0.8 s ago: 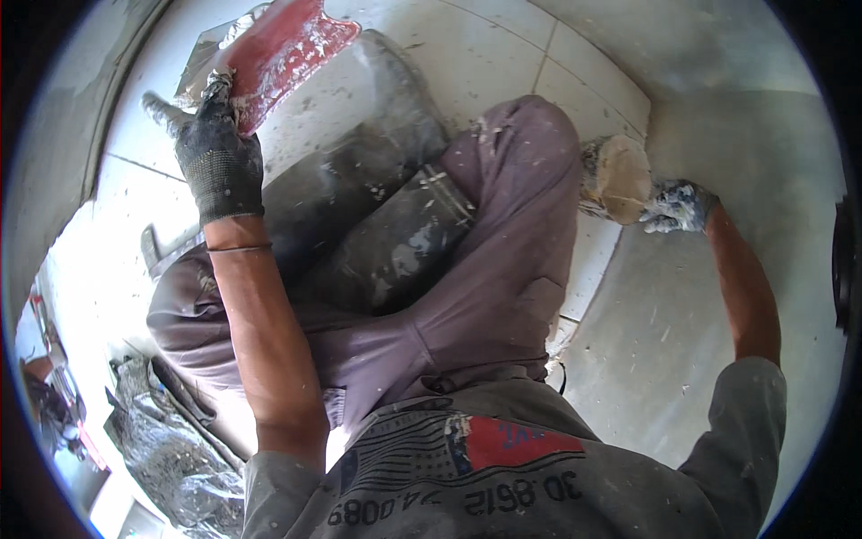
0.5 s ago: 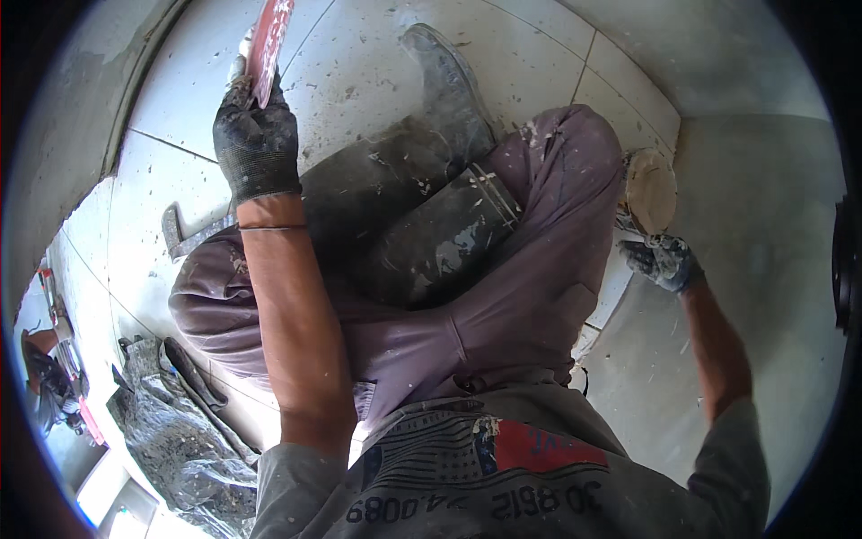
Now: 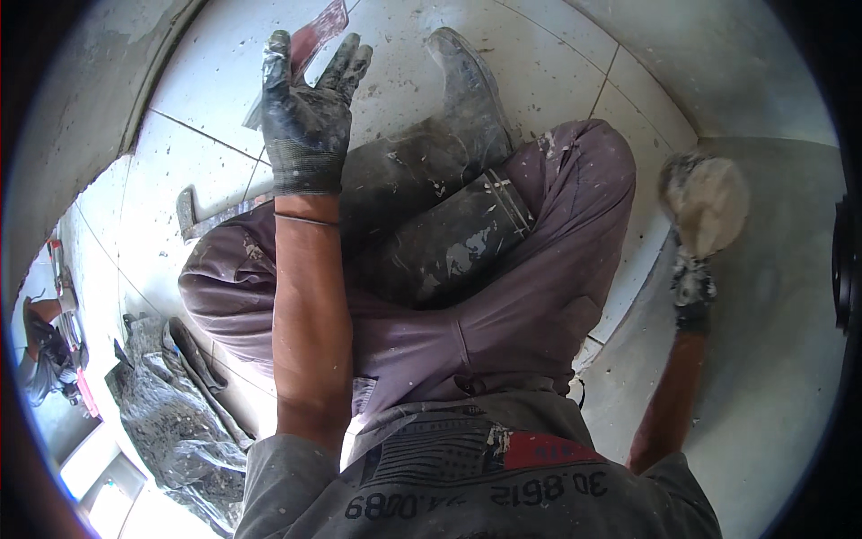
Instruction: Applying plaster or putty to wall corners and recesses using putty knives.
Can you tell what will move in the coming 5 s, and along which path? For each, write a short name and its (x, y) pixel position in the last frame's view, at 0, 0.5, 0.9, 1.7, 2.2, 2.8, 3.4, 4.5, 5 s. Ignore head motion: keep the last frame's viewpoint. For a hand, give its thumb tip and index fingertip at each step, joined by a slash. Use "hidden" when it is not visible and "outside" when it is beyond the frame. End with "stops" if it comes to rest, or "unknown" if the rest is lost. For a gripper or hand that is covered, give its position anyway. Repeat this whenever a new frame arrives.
red scraper and metal blade held together: (310, 43) (276, 40) (263, 44) (270, 39) (254, 54) (238, 69) (236, 75) (214, 64) (302, 172)
small bucket of putty: (704, 202) (389, 158) (382, 161) (375, 128) (380, 137) (379, 149) (365, 140) (350, 83) (350, 83)
narrow plaster-coated putty knife: hidden hidden hidden (362, 116) (393, 175) (417, 222) (394, 209) (415, 85) (472, 96)
left hand: (268, 49)/(309, 31) (280, 71)/(275, 34) (346, 109)/(261, 33) (316, 75)/(308, 39) (340, 94)/(285, 41) (342, 98)/(251, 66) (291, 102)/(235, 70) (274, 59)/(222, 63) (244, 191)/(184, 150)
right hand: (690, 260)/(686, 244) (501, 139)/(458, 77) (478, 100)/(435, 47) (427, 85)/(397, 66) (489, 133)/(472, 119) (451, 222)/(444, 242) (466, 198)/(421, 235) (467, 86)/(427, 109) (543, 111)/(487, 130)

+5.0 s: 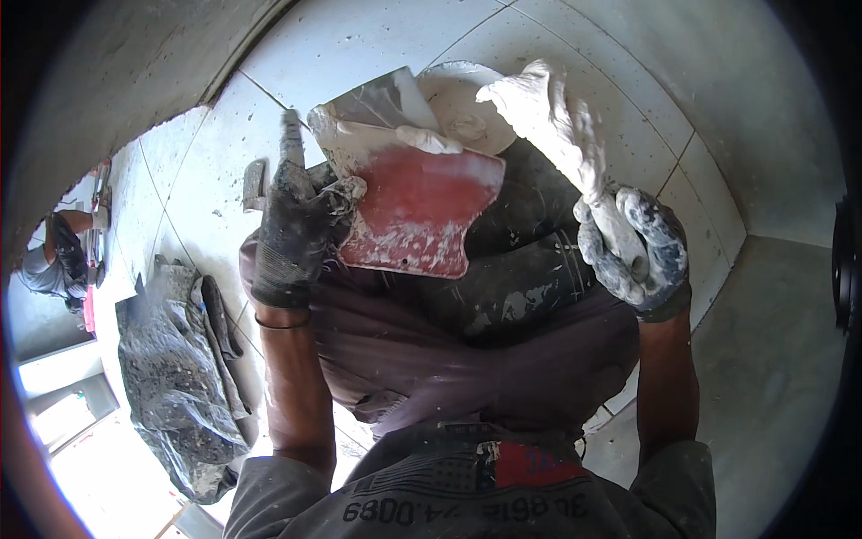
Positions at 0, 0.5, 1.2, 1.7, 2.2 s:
red scraper and metal blade held together: (408, 186) (425, 273) (419, 280) (400, 277) (359, 191)
narrow plaster-coated putty knife: (582, 168) (477, 228) (471, 283) (535, 271) hidden
left hand: (347, 184)/(296, 123) (362, 222)/(376, 196) (351, 208)/(374, 191) (338, 234)/(360, 195) (354, 233)/(334, 185)
right hand: (637, 200)/(587, 203) (581, 248)/(530, 215) (563, 287)/(561, 237) (615, 264)/(611, 215) (514, 129)/(511, 93)

